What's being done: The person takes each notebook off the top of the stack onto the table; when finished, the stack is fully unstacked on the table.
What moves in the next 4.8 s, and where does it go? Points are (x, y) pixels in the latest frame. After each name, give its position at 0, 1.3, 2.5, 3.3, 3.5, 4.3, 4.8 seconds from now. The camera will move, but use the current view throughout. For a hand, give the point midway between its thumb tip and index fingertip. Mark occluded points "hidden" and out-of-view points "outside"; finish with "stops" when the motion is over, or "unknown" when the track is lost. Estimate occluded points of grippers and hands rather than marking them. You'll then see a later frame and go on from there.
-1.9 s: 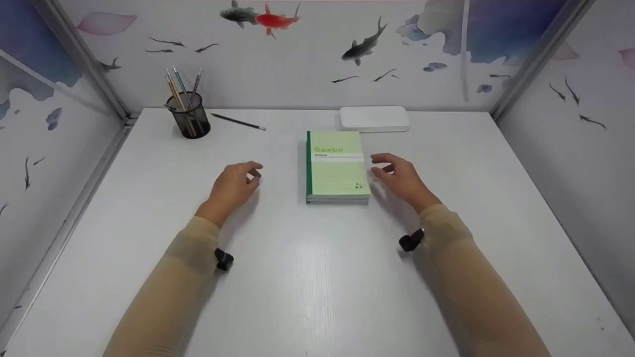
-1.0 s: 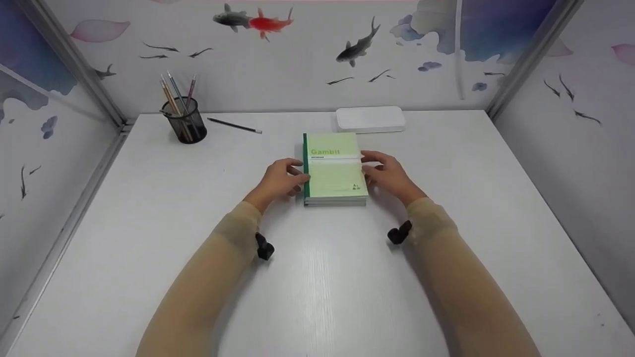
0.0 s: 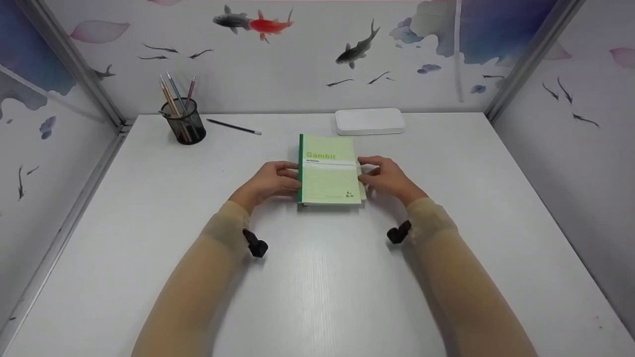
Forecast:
light green notebook: (328, 169) (284, 169) (205, 177) (201, 183) stops
left hand: (306, 177) (259, 179) (182, 186) (178, 196) (178, 195) (253, 183) (302, 180)

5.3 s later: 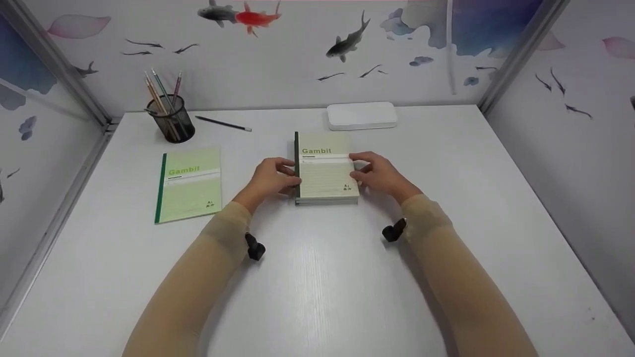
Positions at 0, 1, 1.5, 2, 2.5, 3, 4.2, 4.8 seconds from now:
beige notebook with dark spine: (326, 164) (314, 166) (305, 166) (271, 162) (255, 169) (258, 175) stops
left hand: (303, 174) (291, 176) (281, 176) (248, 175) (233, 179) (236, 187) (246, 188) (289, 180)

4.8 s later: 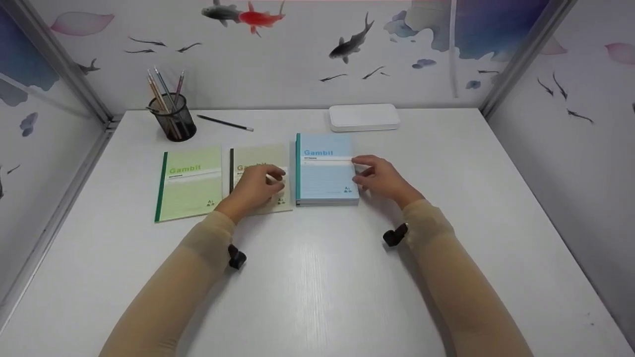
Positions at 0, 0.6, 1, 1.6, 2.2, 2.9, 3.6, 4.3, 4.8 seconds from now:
light blue notebook: (327, 166) (327, 166) (330, 167) (331, 168) (342, 167) (376, 164) (394, 171) stops
left hand: (290, 181) (303, 172) (305, 176) stops
right hand: (356, 171) (355, 164) (357, 166) (360, 165) (373, 164) (408, 162) (423, 164) (418, 174) (384, 169)

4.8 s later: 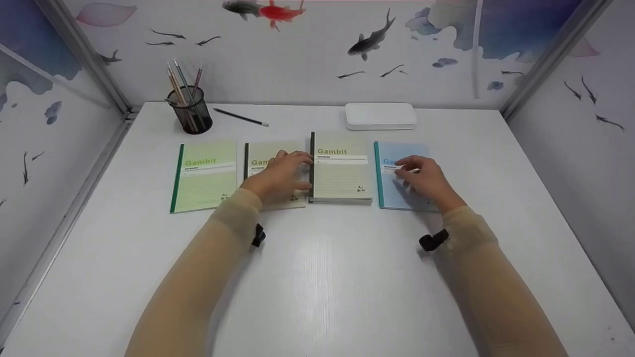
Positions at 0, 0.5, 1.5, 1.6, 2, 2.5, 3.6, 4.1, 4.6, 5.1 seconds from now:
beige notebook with dark spine: (341, 165) (341, 165) (345, 166) (346, 165) (356, 167) (385, 172) (458, 174) (479, 175) (473, 177) (470, 178)
right hand: (399, 169) (371, 163) (372, 162) (373, 162) (386, 160) (415, 167) (487, 169) (508, 172) (504, 171) (498, 175)

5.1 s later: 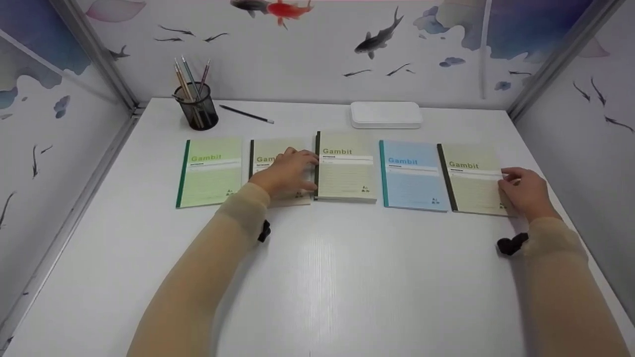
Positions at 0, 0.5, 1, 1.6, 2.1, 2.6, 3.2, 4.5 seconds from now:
beige notebook with dark spine: (345, 165) (345, 165) (345, 165) (345, 165) (346, 164) (348, 164) (356, 169) (358, 223)
right hand: (503, 176) (467, 168) (404, 173) (377, 160) (373, 158) (375, 159) (387, 159) (391, 209)

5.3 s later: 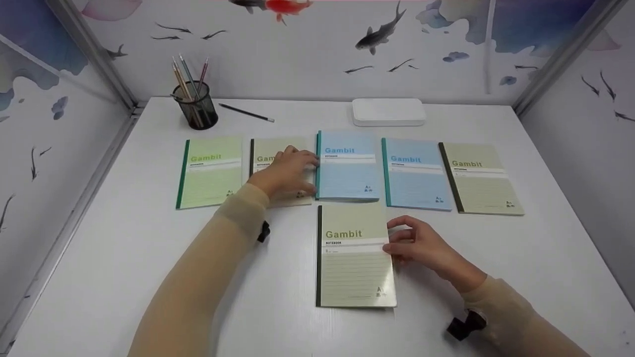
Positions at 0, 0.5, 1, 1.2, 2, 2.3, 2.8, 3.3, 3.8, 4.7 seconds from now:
light blue notebook: (347, 164) (347, 164) (347, 164) (347, 164) (347, 164) (347, 164) (347, 163) (349, 163) (363, 161) (399, 196)
right hand: (388, 239) (388, 245) (386, 233) (383, 212) (376, 159) (375, 160) (377, 159) (379, 156) (394, 154) (433, 187)

